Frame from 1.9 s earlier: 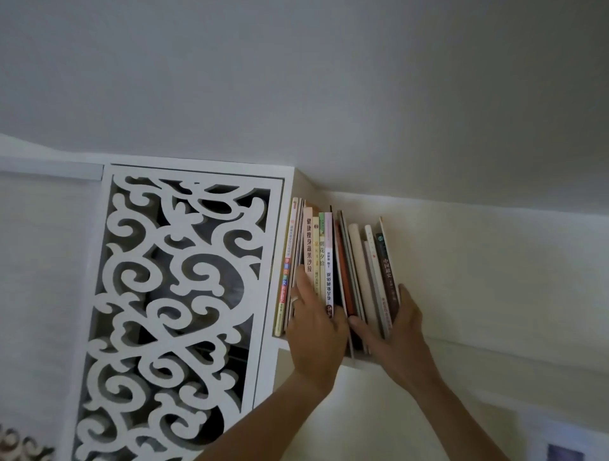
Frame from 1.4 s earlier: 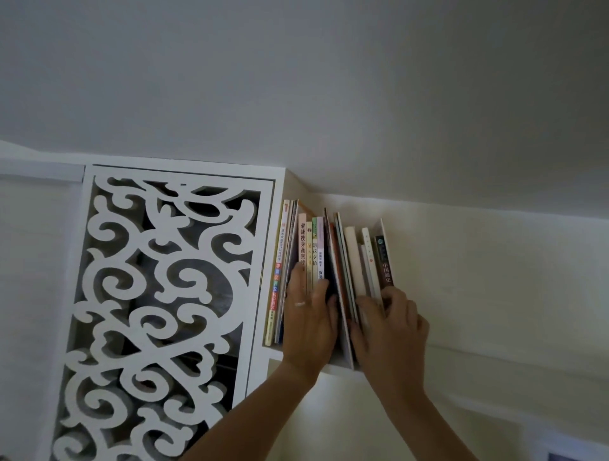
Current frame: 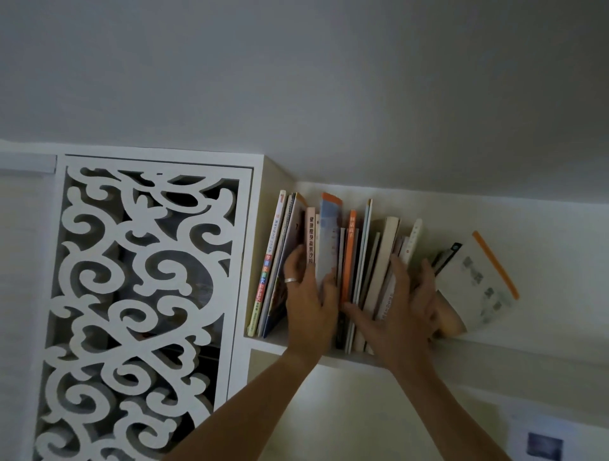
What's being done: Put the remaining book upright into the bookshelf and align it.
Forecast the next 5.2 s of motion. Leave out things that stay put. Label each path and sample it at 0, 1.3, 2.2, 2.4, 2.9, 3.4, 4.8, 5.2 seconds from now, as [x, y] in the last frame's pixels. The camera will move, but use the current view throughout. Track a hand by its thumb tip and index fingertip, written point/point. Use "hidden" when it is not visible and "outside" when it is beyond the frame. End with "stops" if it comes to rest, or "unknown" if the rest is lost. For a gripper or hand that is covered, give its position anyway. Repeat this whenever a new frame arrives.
thin blue-gray booklet with orange top: [328, 252] [306, 267] [306, 256] [296, 246] [277, 257] [280, 251] [280, 264] [280, 264]
bunch of thin white and light blue booklets: [362, 266] [362, 266] [362, 266] [362, 266] [362, 266] [362, 266] [331, 263] [328, 266]
white booklet with orange stripe and sunset photo: [471, 285] [370, 251] [375, 257] [374, 261] [377, 267] [382, 268] [382, 264] [383, 263]
dark brown book: [441, 266] [362, 259] [361, 252] [360, 261] [366, 282] [371, 281] [369, 273] [368, 267]
left hand: [328, 272]/[320, 250] [311, 269]/[313, 265] [293, 275]/[285, 229] [269, 272]/[274, 218] [254, 278]/[259, 224] [277, 273]/[273, 233] [352, 282]/[332, 273] [345, 280]/[329, 267]
right hand: [345, 307]/[396, 260] [314, 288]/[372, 251] [321, 286]/[375, 259] [319, 285]/[374, 260] [288, 288]/[364, 260] [290, 284]/[362, 257] [352, 294]/[375, 276] [347, 299]/[375, 279]

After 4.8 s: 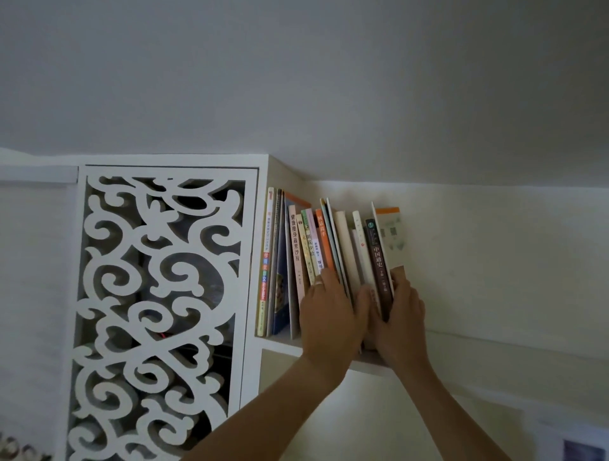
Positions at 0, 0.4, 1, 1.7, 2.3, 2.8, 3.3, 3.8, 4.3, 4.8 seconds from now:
bunch of thin white and light blue booklets: [340, 261] [342, 263] [326, 273] [248, 263] [261, 255] [274, 263] [284, 234] [285, 238] [287, 246] [284, 236]
left hand: [362, 280]/[341, 272] [354, 279]/[338, 266] [333, 285]/[324, 255] [272, 297]/[272, 274] [288, 289]/[281, 258] [289, 277]/[280, 253] [314, 276]/[290, 242] [317, 289]/[298, 252] [315, 298]/[297, 266] [313, 290]/[290, 256]
right hand: [362, 292]/[388, 273] [358, 298]/[387, 277] [360, 296]/[382, 260] [295, 300]/[372, 268] [307, 280]/[373, 260] [317, 278]/[387, 257] [314, 286]/[383, 258] [309, 281]/[379, 257] [309, 287]/[378, 257] [309, 288]/[377, 258]

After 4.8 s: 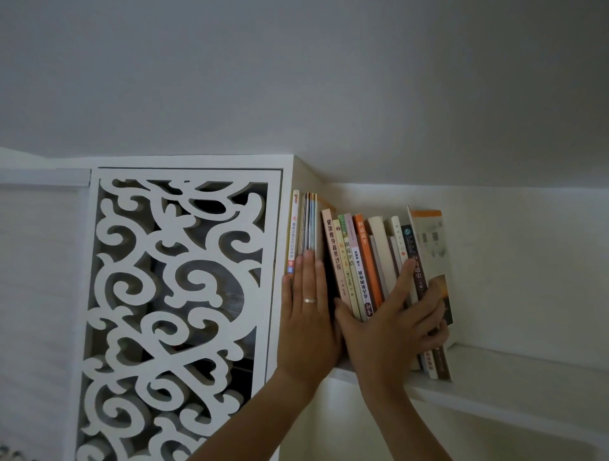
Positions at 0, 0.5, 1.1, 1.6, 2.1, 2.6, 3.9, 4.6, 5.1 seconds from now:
white booklet with orange stripe and sunset photo: [434, 271] [438, 264] [437, 261] [433, 260] [433, 259] [435, 261] [440, 222] [512, 282] [512, 282]
small light blue book: hidden hidden hidden hidden [358, 277] [358, 277] [417, 292] [564, 242] [438, 300]
dark brown book: [421, 285] [416, 273] [417, 276] [411, 276] [414, 280] [414, 276] hidden [430, 299] [425, 295]
left hand: [341, 301]/[315, 264] [340, 304]/[335, 273] [342, 305]/[318, 266] [379, 329]/[320, 267] [371, 317]/[319, 266] [358, 308]/[351, 287] [373, 253]/[368, 262] [422, 298]/[414, 266] [429, 319]/[407, 284]
right hand: [337, 299]/[413, 267] [364, 310]/[430, 262] [370, 322]/[426, 267] [384, 307]/[417, 267] [378, 329]/[422, 273] [366, 339]/[428, 269] [433, 293]/[419, 288] [560, 298]/[571, 267] [437, 310]/[431, 283]

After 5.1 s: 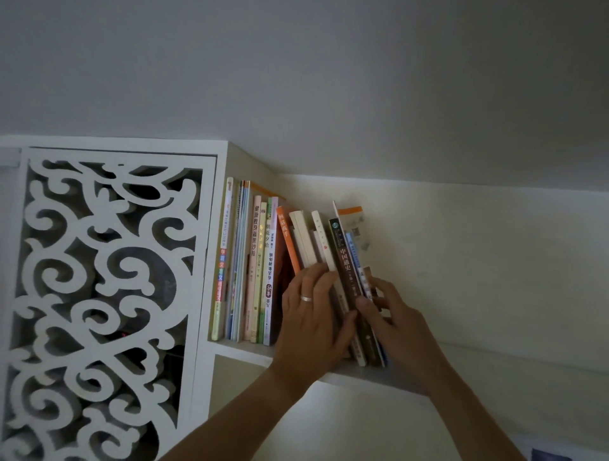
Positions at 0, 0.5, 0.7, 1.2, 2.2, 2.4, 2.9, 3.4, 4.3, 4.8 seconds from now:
white booklet with orange stripe and sunset photo: [358, 252] [360, 267] [354, 255] [357, 257] [294, 271] [192, 243] [111, 242] [103, 234] [214, 238] [220, 237]
small light blue book: [364, 290] [396, 286] [374, 280] [373, 279] [363, 285] [358, 285] [366, 316] stops
dark brown book: [352, 285] [353, 285] [346, 269] [343, 254] [358, 283] [340, 277] [347, 293] stops
left hand: [354, 307]/[335, 274] [360, 320]/[371, 285] [373, 321]/[370, 301] [378, 300]/[361, 271] [302, 258]/[295, 207] [252, 261]/[254, 219] [194, 267]/[196, 238] [202, 274]/[202, 242] [235, 283]/[224, 250] [236, 284]/[227, 253]
right hand: [358, 299]/[362, 274] [399, 295]/[390, 304] [380, 298]/[370, 303] [377, 303]/[373, 308] [373, 294]/[374, 307] [351, 290]/[373, 270] [264, 277]/[302, 249] [252, 273]/[309, 246] [291, 280]/[329, 249] [291, 270]/[331, 245]

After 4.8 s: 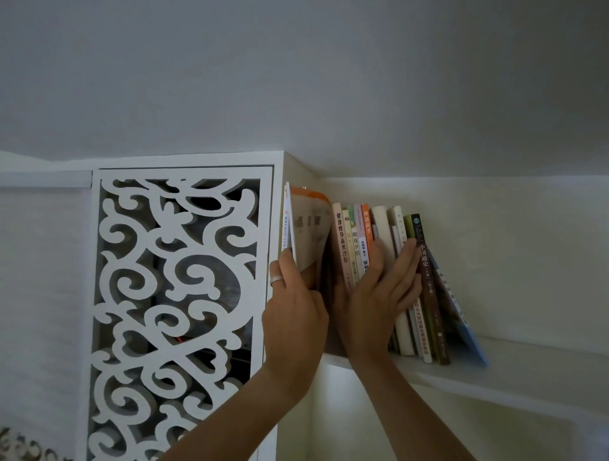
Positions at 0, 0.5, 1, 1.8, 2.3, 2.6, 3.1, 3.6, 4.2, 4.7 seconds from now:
small light blue book: [459, 309] [459, 309] [459, 309] [459, 309] [433, 301] [428, 289] hidden hidden hidden hidden
pink illustrated book: hidden hidden hidden hidden hidden hidden [367, 290] [374, 314] [376, 320] [369, 295]
dark brown book: [430, 288] [430, 288] [430, 288] [397, 237] [416, 273] [414, 273] [427, 261] [425, 259] [421, 265] [427, 263]
left hand: [301, 286]/[290, 257] [323, 286]/[313, 250] [332, 269]/[312, 235] [341, 275]/[318, 237] [367, 302]/[358, 255] [369, 313]/[375, 280] [369, 296]/[355, 274] [382, 243]/[356, 221] [381, 242]/[364, 225] [358, 253]/[361, 235]
right hand: [347, 271]/[387, 245] [350, 267]/[387, 245] [342, 274]/[382, 245] [367, 279]/[393, 248] [397, 312]/[425, 284] [378, 320]/[418, 281] [398, 305]/[431, 291] stops

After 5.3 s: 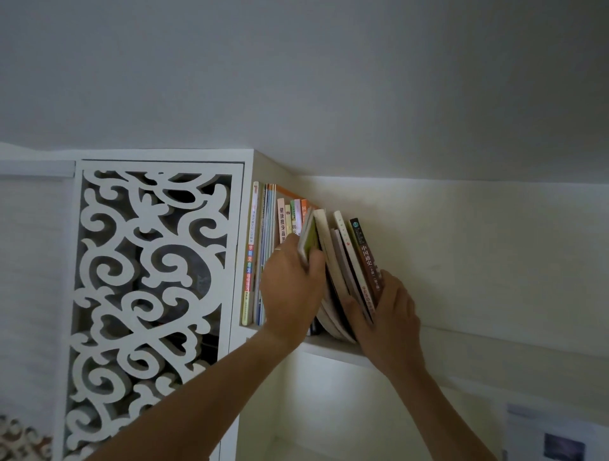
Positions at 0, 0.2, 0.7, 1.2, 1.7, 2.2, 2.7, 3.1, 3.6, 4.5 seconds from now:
pink illustrated book: [312, 266] [300, 244] [365, 317] [438, 220] [492, 261] [381, 281] [387, 273] [394, 266] [389, 266] [382, 264]
thin pink book: [343, 287] [343, 287] [343, 287] [343, 287] [343, 287] [343, 287] [343, 287] [343, 287] [348, 284] [323, 273]
dark brown book: [367, 261] [364, 263] [373, 285] [373, 285] [373, 285] [366, 278] [375, 268] [385, 261] [381, 261] [373, 261]
left hand: [312, 247]/[315, 257] [307, 243]/[307, 249] [376, 365]/[375, 371] [349, 302]/[344, 265] [347, 312]/[337, 268] [345, 311]/[334, 269] [340, 288]/[334, 256] [338, 277]/[325, 252] [335, 251]/[329, 237] [331, 247]/[309, 247]
right hand: [345, 297]/[382, 273] [352, 293]/[377, 272] [388, 242]/[354, 279] [460, 240]/[475, 199] [489, 294]/[525, 264] [373, 304]/[384, 268] [362, 311]/[384, 268] [369, 297]/[389, 285] [368, 299]/[391, 293] [362, 296]/[388, 297]

